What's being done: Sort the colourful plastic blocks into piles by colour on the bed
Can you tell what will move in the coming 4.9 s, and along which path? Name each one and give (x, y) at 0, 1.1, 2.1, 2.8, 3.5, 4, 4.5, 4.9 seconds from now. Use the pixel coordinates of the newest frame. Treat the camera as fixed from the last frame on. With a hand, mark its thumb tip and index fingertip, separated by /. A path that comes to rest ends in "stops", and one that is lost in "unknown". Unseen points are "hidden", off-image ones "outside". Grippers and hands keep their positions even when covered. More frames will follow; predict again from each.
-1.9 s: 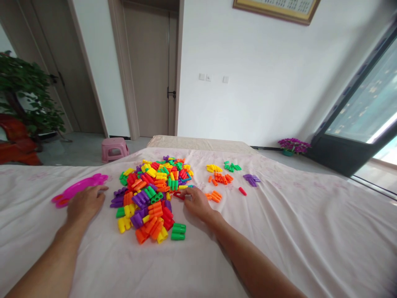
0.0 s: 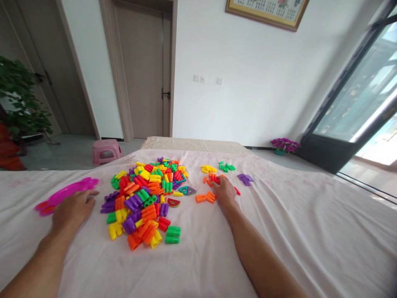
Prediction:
small red block: (217, 180) (219, 181) hidden (243, 199) stops
red double-tube block: (163, 223) (163, 223) (163, 223) (162, 224) (220, 178) (228, 185) (237, 194) (237, 194)

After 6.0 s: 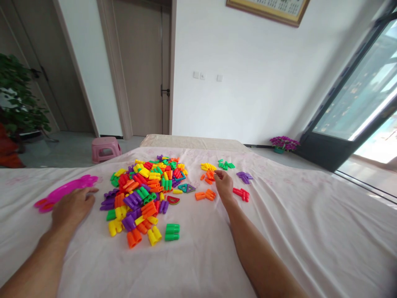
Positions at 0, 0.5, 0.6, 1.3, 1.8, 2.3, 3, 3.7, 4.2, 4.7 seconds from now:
purple tube block: (163, 207) (163, 207) (163, 207) (162, 207) (167, 205) (238, 173) (236, 179) stops
green double-tube block: (172, 232) (172, 232) (172, 232) (172, 232) (172, 232) (172, 232) (172, 232) (173, 221) (222, 166) (220, 164)
right hand: (216, 175)/(214, 172) (170, 203)/(172, 198) (170, 204)/(173, 200) (164, 214)/(159, 203) (166, 210)/(166, 202) (235, 172)/(238, 171) (194, 185)/(189, 184) (170, 235)/(169, 227) (217, 164)/(219, 162) (221, 161)/(223, 155)

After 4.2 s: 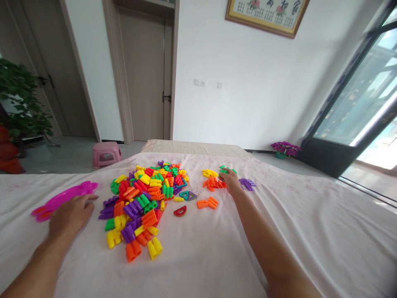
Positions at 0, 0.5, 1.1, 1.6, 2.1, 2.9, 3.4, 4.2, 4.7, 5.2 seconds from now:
green tube block: (167, 191) (167, 191) (167, 192) (205, 171) (231, 172) stops
green tube block: (150, 206) (150, 206) (150, 206) (150, 206) (150, 206) (149, 207) (186, 171) (226, 173) (232, 179) (232, 179)
orange triple-tube block: (149, 219) (149, 219) (149, 219) (149, 219) (149, 219) (149, 219) (149, 219) (149, 219) (149, 219) (163, 198)
right hand: (219, 171)/(221, 169) (223, 168)/(224, 161) (169, 194)/(169, 190) (207, 172)/(206, 170) (229, 173)/(229, 169) (154, 207)/(149, 206) (189, 174)/(188, 175) (225, 174)/(224, 169) (160, 210)/(158, 202) (165, 206)/(165, 191)

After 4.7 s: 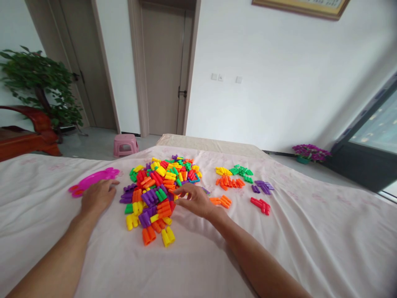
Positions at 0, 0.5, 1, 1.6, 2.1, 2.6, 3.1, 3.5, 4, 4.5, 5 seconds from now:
orange triple-tube block: (164, 209) (177, 191) (230, 180) (225, 182) stops
red triple-tube block: hidden (164, 207) (164, 207) (164, 207) (164, 207) (164, 207) (164, 207) (164, 209) (188, 190) (212, 195) (234, 200)
right hand: (175, 202)/(173, 194) (179, 199)/(179, 184) (231, 178)/(234, 175) (234, 179)/(233, 176) (188, 200)/(182, 197) (169, 208)/(168, 211) (169, 210)/(166, 212) (163, 213)/(160, 210) (193, 187)/(187, 184) unknown

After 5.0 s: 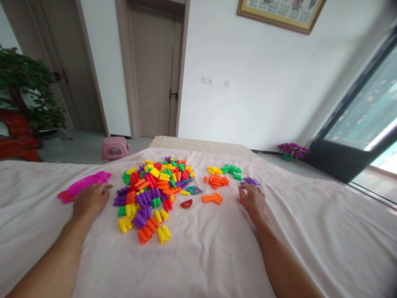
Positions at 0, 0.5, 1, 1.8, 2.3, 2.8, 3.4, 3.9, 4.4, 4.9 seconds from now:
red triple-tube block: (226, 196) (244, 199) stops
red tube block: (167, 204) (166, 206) (173, 198) (226, 200) (253, 201) stops
orange tube block: (169, 193) (169, 193) (169, 193) (169, 193) (169, 193) (169, 193) (185, 182) (203, 173) (220, 181) (218, 181)
right hand: (240, 189)/(238, 188) (170, 209)/(161, 208) (178, 193)/(172, 192) unknown

